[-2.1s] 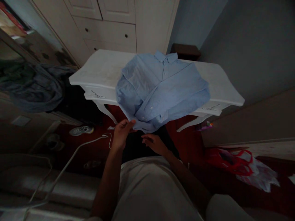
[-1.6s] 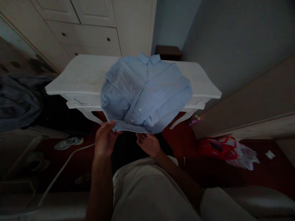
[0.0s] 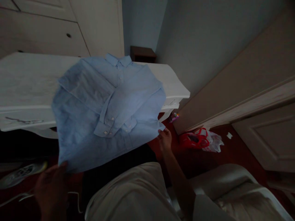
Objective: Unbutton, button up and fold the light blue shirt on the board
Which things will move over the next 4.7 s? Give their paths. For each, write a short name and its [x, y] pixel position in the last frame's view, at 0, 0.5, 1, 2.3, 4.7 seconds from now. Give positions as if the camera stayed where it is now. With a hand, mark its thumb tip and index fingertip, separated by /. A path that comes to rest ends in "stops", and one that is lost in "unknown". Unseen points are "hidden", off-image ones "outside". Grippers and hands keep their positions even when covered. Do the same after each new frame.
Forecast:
light blue shirt: [111, 114] [115, 119] [115, 115] [111, 117] [109, 99]
left hand: [71, 165]/[65, 168] [53, 171]/[52, 161] [53, 171]/[54, 158] [59, 162]/[62, 138] [50, 120]/[47, 120]
right hand: [160, 131]/[164, 128] [167, 133]/[165, 127] [162, 126]/[161, 125] [146, 127]/[139, 130] [144, 107]/[146, 110]

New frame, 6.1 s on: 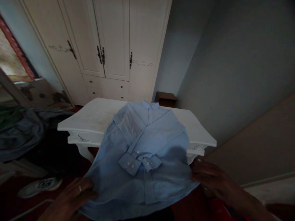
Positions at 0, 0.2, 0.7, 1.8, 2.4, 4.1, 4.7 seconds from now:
light blue shirt: [144, 153] [145, 155] [147, 144] [150, 119] [149, 121] [147, 120] [146, 117]
left hand: [82, 198]/[98, 196] [87, 198]/[101, 195] [85, 166]/[100, 156] [132, 99]/[130, 97] [127, 103]/[122, 107] unknown
right hand: [199, 181]/[189, 178] [197, 186]/[188, 182] [198, 152]/[189, 149] [169, 104]/[170, 105] [174, 109]/[176, 111] [181, 119]/[183, 119] [147, 124]/[147, 116]

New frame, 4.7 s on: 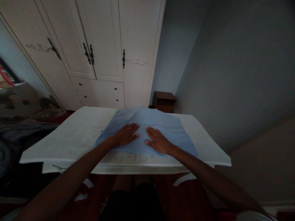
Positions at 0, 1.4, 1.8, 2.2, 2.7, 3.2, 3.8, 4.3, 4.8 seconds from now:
left hand: [139, 135]/[140, 126] [123, 111]/[122, 110] [138, 125]/[139, 120] [136, 125]/[136, 119] [124, 120]/[122, 121] unknown
right hand: [145, 142]/[145, 130] [165, 119]/[168, 115] [146, 138]/[144, 127] [157, 146]/[155, 133] [169, 147]/[165, 136] [163, 141]/[160, 133] [116, 129]/[102, 128] [115, 131]/[112, 134] [120, 132]/[119, 135]

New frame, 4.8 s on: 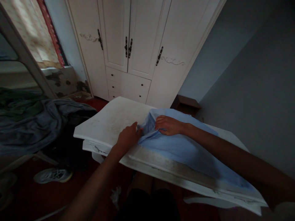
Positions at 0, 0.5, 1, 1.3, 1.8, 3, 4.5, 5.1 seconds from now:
light blue shirt: [187, 144] [186, 143] [181, 141] [178, 140] [177, 141] [186, 142] [196, 143] [214, 143]
left hand: [142, 130]/[137, 125] [141, 128]/[137, 135] [152, 132]/[148, 134] [142, 128]/[142, 132] [140, 128]/[139, 133] [144, 131]/[138, 128] [169, 137]/[173, 128] [220, 144]/[233, 135]
right hand: [159, 130]/[156, 133] [159, 125]/[152, 126] [156, 111]/[150, 108] [153, 111]/[149, 108] [152, 105]/[152, 105] [151, 123]/[142, 124] [165, 105]/[167, 104] [196, 102]/[199, 103]

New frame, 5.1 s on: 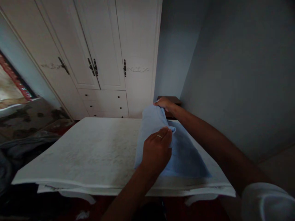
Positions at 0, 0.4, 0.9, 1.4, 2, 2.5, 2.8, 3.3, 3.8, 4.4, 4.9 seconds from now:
light blue shirt: [170, 142] [172, 138] [173, 142] [173, 143] [177, 146] [175, 145] [176, 147] [177, 147] [179, 149] [178, 152] [175, 155]
left hand: [163, 145]/[174, 132] [200, 154]/[203, 149] [201, 171]/[202, 160] [197, 172]/[202, 165] [165, 167]/[162, 149] [150, 169]/[159, 151] [150, 169]/[158, 154] [168, 166]/[161, 156] [166, 165]/[159, 156] [179, 139]/[174, 128] [180, 146]/[170, 135]
right hand: [154, 105]/[156, 106] [175, 112]/[176, 112] [180, 124]/[182, 127] [180, 123]/[181, 126] [182, 133]/[186, 131] [183, 134]/[188, 133] [183, 134]/[189, 133] [196, 150]/[200, 150] [205, 169]/[201, 159] [165, 121]/[163, 115] [156, 122]/[157, 117]

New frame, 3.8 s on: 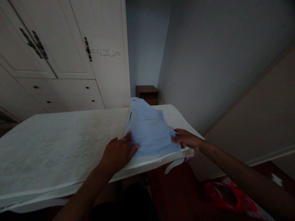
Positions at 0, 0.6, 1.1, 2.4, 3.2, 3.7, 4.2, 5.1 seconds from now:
light blue shirt: [150, 131] [150, 134] [149, 137] [146, 135] [149, 133] [150, 131] [150, 131] [156, 128]
left hand: [138, 146]/[132, 141] [150, 122]/[147, 112] [152, 128]/[144, 120] [139, 125]/[140, 119] [141, 129]/[139, 122] [142, 128]/[135, 120] [132, 124]/[127, 129] [147, 129]/[142, 129]
right hand: [170, 142]/[169, 135] [137, 107]/[135, 102] [130, 110]/[132, 105] [123, 112]/[125, 106] [144, 107]/[146, 105] [157, 125]/[159, 120] [157, 116]/[157, 119] [160, 111]/[161, 112]

